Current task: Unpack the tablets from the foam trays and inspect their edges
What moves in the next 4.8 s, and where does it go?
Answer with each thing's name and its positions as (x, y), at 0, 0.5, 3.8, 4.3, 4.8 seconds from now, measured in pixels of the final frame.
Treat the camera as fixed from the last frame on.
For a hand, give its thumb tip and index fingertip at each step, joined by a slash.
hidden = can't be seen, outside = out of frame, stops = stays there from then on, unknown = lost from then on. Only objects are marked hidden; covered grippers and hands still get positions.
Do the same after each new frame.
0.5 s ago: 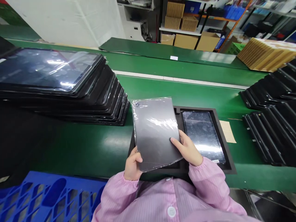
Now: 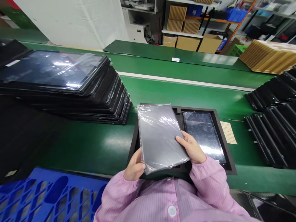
grey tablet: (161, 137) (174, 131) hidden hidden hidden
clear plastic sleeve: (161, 137) (174, 131) hidden hidden hidden
stack of wrapped tablets: (276, 137) (276, 137) (287, 126) (290, 123) outside
left hand: (148, 163)/(151, 145) (149, 146)/(154, 136) (255, 124)/(260, 125) (255, 124)/(256, 126) unknown
right hand: (174, 135)/(171, 134) (187, 133)/(183, 127) (241, 147)/(266, 154) (241, 149)/(269, 153) (249, 148)/(282, 153)

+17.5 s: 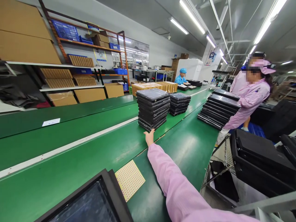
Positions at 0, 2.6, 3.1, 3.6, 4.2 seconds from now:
black foam tray: (86, 204) (86, 204) outside outside outside
yellow sticker sheet: (129, 179) (135, 172) (132, 177) stops
right hand: (144, 128)/(147, 126) (135, 167)/(134, 159) outside (124, 220)/(134, 200) outside

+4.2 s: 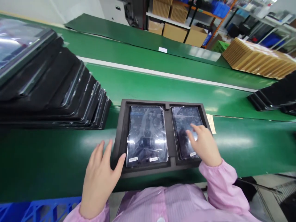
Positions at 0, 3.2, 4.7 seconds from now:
yellow sticker sheet: (211, 124) (210, 119) (197, 113)
right hand: (188, 132)/(188, 127) (208, 125)/(207, 119) (168, 122)/(163, 114)

